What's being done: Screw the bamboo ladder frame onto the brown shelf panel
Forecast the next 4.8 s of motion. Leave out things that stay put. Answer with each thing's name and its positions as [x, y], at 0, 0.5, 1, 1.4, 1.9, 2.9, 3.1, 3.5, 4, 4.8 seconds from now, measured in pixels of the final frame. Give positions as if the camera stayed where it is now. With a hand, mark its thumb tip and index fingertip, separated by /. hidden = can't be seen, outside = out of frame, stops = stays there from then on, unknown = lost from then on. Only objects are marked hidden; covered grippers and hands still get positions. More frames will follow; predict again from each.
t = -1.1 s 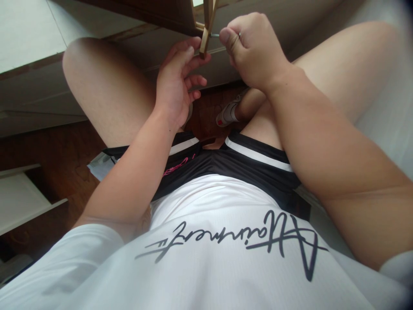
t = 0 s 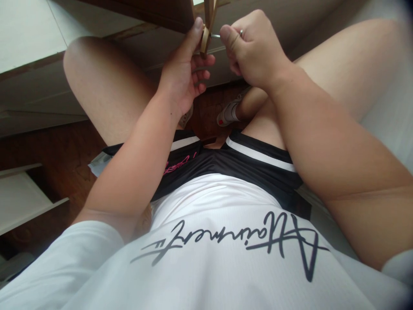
silver hex key: [217, 36] [219, 41] [218, 42] [221, 43] [218, 42] [219, 45] [217, 46] [222, 47] [215, 42] [216, 43]
left hand: [203, 20]/[210, 47] [210, 33]/[211, 48] [207, 25]/[209, 45] [210, 28]/[210, 48] [207, 29]/[207, 48] [207, 30]/[210, 51] [208, 31]/[209, 48] [210, 32]/[210, 28] [206, 28]/[204, 48] [206, 30]/[207, 47]
right hand: [213, 28]/[236, 62] [216, 29]/[244, 56] [212, 30]/[238, 63] [217, 36]/[244, 57] [215, 46]/[240, 59] [215, 54]/[242, 66] [215, 49]/[240, 64] [221, 39]/[246, 57] [216, 35]/[234, 67] [211, 45]/[238, 67]

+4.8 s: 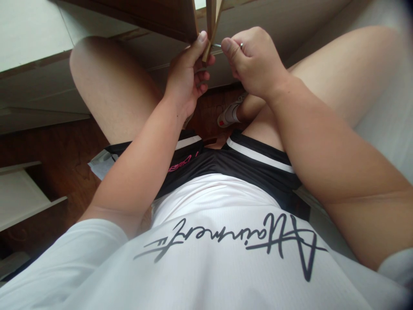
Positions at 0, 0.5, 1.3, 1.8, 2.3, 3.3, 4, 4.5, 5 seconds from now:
right hand: [214, 47]/[240, 70] [215, 54]/[239, 71] [221, 46]/[237, 74] [215, 51]/[235, 75] [219, 41]/[240, 67] [219, 48]/[244, 64] [211, 56]/[236, 66] [219, 45]/[244, 64] [216, 41]/[232, 72]

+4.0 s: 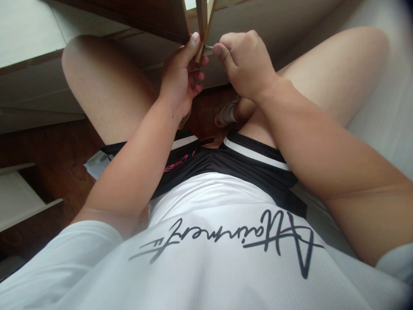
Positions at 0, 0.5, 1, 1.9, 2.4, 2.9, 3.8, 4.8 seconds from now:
left hand: [203, 34]/[200, 45] [206, 37]/[203, 55] [205, 36]/[200, 47] [206, 36]/[201, 49] [206, 35]/[203, 53] stops
right hand: [207, 55]/[231, 66] [214, 45]/[239, 63] [211, 41]/[227, 71] [213, 48]/[229, 74] [216, 45]/[231, 72] [216, 47]/[230, 73] [210, 54]/[225, 75] [215, 41]/[232, 65]

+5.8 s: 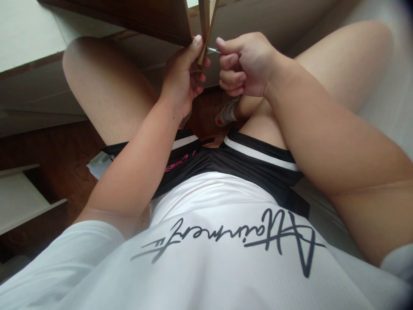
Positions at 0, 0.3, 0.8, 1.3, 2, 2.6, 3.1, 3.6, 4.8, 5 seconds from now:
silver hex key: [215, 51] [211, 48] [216, 52] [211, 50] [213, 49] [209, 46] stops
bamboo ladder frame: [206, 27] [207, 27] [208, 28] [206, 28] [201, 28] [198, 27] [199, 26] [199, 26] [199, 28] [202, 29]
left hand: [204, 35]/[205, 53] [201, 34]/[205, 53] [206, 38]/[204, 55] [202, 35]/[205, 53] [200, 33]/[200, 51] [197, 30]/[193, 49] [197, 29]/[197, 48] [198, 31]/[197, 49] [196, 31]/[199, 50] [199, 32]/[201, 52]
right hand: [215, 46]/[235, 67] [210, 50]/[231, 69] [215, 50]/[238, 65] [213, 49]/[232, 66] [218, 46]/[229, 59] [210, 51]/[224, 51] [213, 54]/[219, 56] [210, 48]/[224, 60] [209, 45]/[226, 60] [207, 43]/[226, 65]

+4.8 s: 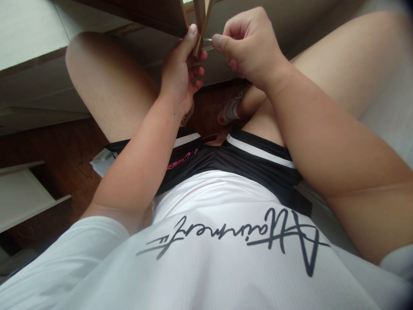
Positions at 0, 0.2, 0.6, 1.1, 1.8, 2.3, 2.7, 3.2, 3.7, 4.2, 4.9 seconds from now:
silver hex key: [209, 40] [212, 42] [212, 41] [214, 43] [214, 44] [213, 42] [214, 44] [215, 45] [216, 44] [213, 44] [212, 43]
right hand: [212, 40]/[229, 55] [209, 37]/[229, 60] [221, 43]/[223, 63] [216, 56]/[220, 56] [220, 43]/[232, 55] [218, 43]/[224, 61] [219, 42]/[228, 62] [218, 45]/[238, 54] [219, 44]/[238, 55] [220, 49]/[234, 62] [218, 45]/[230, 61]

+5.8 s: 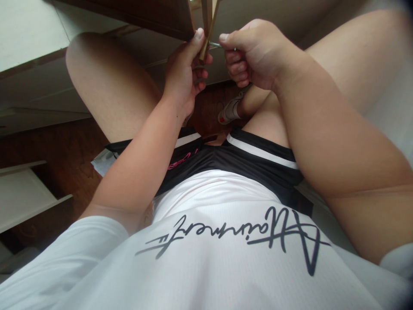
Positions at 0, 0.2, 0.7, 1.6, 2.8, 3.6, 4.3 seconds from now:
right hand: [222, 42]/[239, 54] [223, 45]/[239, 54] [224, 48]/[230, 60] [222, 53]/[222, 46] [224, 55]/[217, 47] [221, 32]/[225, 59] [223, 46]/[225, 66]

